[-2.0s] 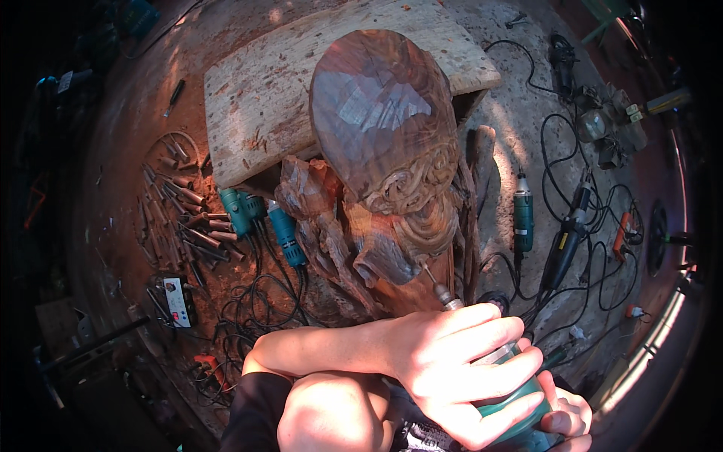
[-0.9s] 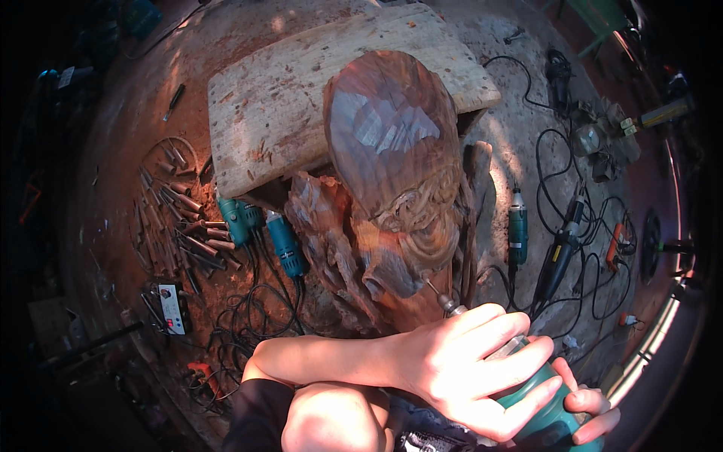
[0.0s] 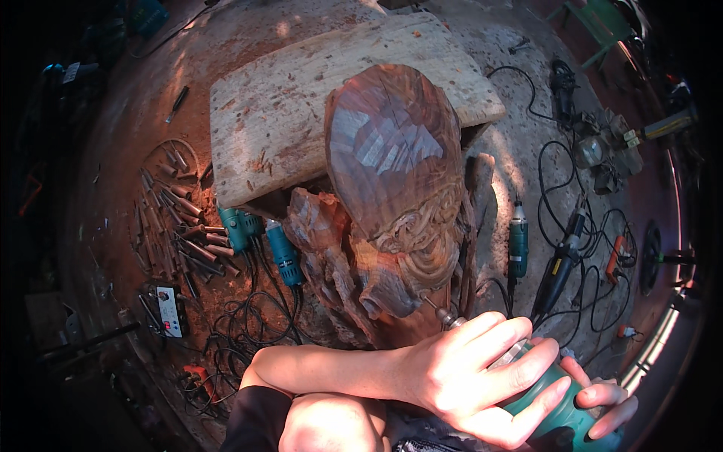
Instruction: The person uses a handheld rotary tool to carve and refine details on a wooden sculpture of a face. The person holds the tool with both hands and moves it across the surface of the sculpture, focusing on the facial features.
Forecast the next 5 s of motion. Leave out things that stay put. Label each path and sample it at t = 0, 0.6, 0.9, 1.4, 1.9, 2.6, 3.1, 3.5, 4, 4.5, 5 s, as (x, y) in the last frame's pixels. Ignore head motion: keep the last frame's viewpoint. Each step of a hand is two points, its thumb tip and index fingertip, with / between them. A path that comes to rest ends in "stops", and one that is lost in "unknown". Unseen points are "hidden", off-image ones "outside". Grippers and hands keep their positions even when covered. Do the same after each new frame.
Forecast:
teal rotary carving tool: (531, 388) (532, 385) (533, 386) (524, 393) (534, 400) (551, 386) (561, 373) (560, 363) (559, 368) stops
left hand: (534, 365)/(551, 376) (534, 369)/(556, 377) (535, 364)/(554, 380) (509, 357)/(529, 364) (511, 351)/(529, 354) (545, 416)/(584, 362) (548, 429)/(590, 349) (545, 433)/(585, 344) (546, 422)/(590, 346) (542, 377)/(584, 337) (539, 400)/(585, 342)
right hand: outside/(589, 423) outside/(587, 421) outside/(587, 417) outside/(573, 421) outside/(564, 415) outside/(617, 410) outside/(636, 383) outside/(635, 378) outside/(630, 380) (570, 446)/(626, 377) (575, 447)/(625, 383)

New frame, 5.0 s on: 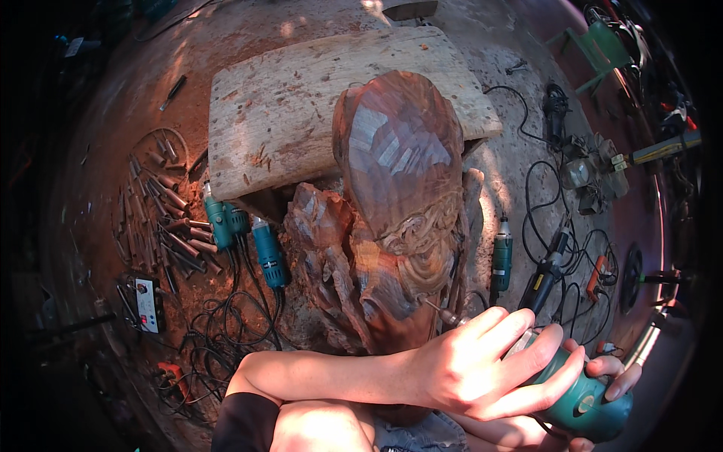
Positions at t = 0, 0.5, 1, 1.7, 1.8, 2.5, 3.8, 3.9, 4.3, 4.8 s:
teal rotary carving tool: (544, 371) (547, 369) (543, 366) (545, 368) (545, 368) (548, 361) (508, 388) stops
left hand: (531, 404)/(576, 346) (532, 387)/(579, 345) (531, 382)/(573, 341) (531, 388)/(574, 344) (530, 390)/(574, 345) (537, 397)/(577, 333) (513, 386)/(542, 376) (511, 383)/(540, 370) stops
right hand: (567, 448)/(614, 384) (568, 446)/(615, 376) (566, 443)/(611, 378) (568, 444)/(611, 382) (567, 444)/(610, 383) (567, 438)/(614, 378) (525, 444)/(555, 418) (527, 441)/(553, 423) (533, 438)/(546, 429) (515, 444)/(545, 418)

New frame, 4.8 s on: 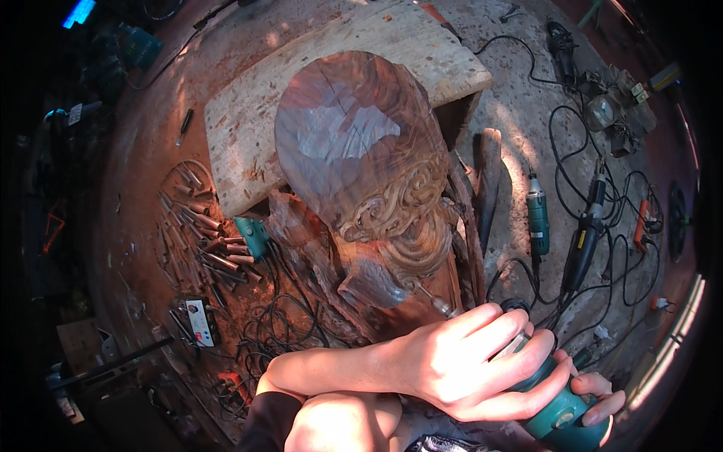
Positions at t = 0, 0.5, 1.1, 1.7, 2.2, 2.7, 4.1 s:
teal rotary carving tool: (529, 371) (542, 358) (541, 352) (538, 355) (535, 359) (532, 360) (525, 356)
left hand: (528, 368)/(560, 357) (541, 348)/(577, 331) (538, 334)/(573, 327) (534, 338)/(570, 331) (534, 341)/(568, 332) (528, 349)/(563, 334) (519, 350)/(554, 338)
right hand: (543, 437)/(578, 407) (563, 438)/(608, 382) (563, 433)/(609, 367) (548, 434)/(607, 379) (542, 439)/(594, 391) (541, 444)/(591, 391) (534, 428)/(575, 375)

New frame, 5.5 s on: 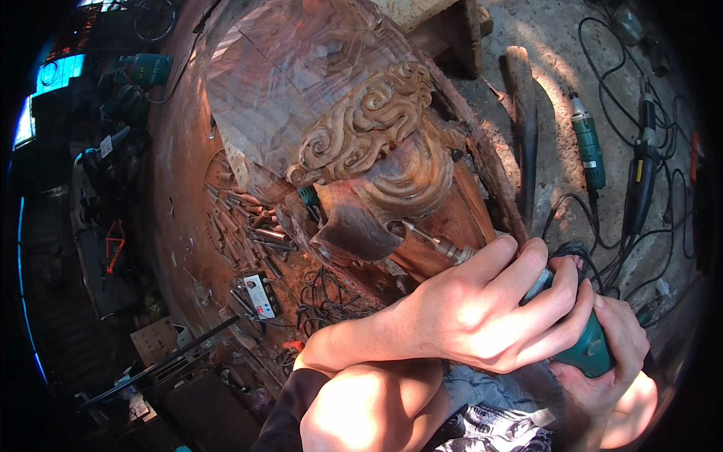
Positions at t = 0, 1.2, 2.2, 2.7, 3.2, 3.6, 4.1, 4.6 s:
teal rotary carving tool: (540, 299) (536, 376) (533, 373) (530, 375) (525, 376) (491, 387) (506, 381) (501, 386)
left hand: (540, 302)/(572, 277) (547, 392)/(574, 384) (537, 372)/(552, 367) (531, 374)/(552, 367) (523, 375)/(547, 368) (515, 373)/(522, 385) (530, 372)/(526, 383) (527, 381)/(520, 390)
right hand: (544, 377)/(600, 301) outside/(589, 395) (516, 431)/(529, 372) (523, 436)/(539, 378) (532, 441)/(550, 382) outside/(504, 426) (508, 451)/(503, 411) outside/(511, 419)

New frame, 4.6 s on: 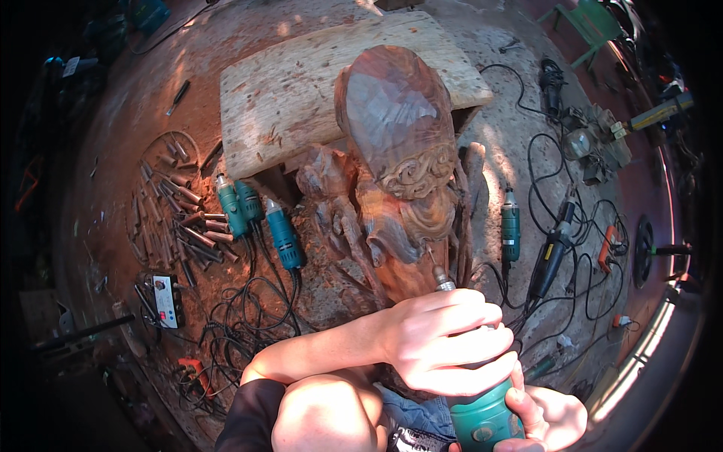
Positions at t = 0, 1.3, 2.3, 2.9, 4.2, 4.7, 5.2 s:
teal rotary carving tool: (474, 373) (450, 373) (467, 379) (492, 358) (482, 371) (464, 377) (473, 374)
left hand: (498, 362)/(505, 355) (471, 339)/(492, 350) (486, 364)/(504, 364) (507, 323)/(531, 340) (501, 343)/(520, 352) (494, 369)/(500, 360) (490, 368)/(502, 358)
right hand: (490, 442)/(488, 397) (502, 423)/(506, 381) (508, 439)/(500, 415) (542, 423)/(524, 410) (506, 414)/(510, 373) (509, 424)/(474, 373) (499, 436)/(514, 378)

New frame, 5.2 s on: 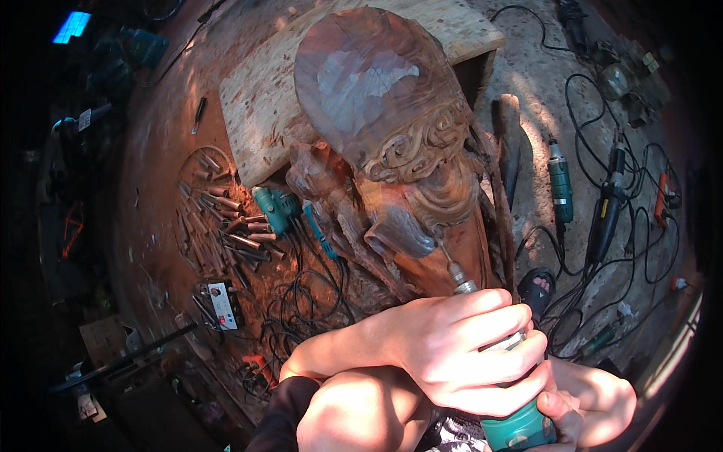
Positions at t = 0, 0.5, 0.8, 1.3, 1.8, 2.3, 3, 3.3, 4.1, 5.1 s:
teal rotary carving tool: (503, 376) (533, 361) (537, 352) (536, 350) (533, 351) (532, 356) (517, 364) (508, 370) (479, 377) (479, 377)
left hand: (523, 370)/(534, 361) (552, 350)/(580, 345) (554, 335)/(580, 337) (550, 340)/(581, 333) (551, 337)/(579, 338) (548, 339)/(574, 344) (537, 347)/(562, 349) (516, 372)/(547, 366) (506, 387)/(514, 370) (507, 370)/(517, 372)
right hand: (528, 442)/(542, 390) outside/(564, 421) (575, 448)/(585, 435) (574, 444)/(579, 426) (578, 443)/(573, 399) (568, 449)/(568, 421) (557, 443)/(561, 394) (551, 435)/(549, 382) (527, 418)/(525, 404) (527, 444)/(496, 451)

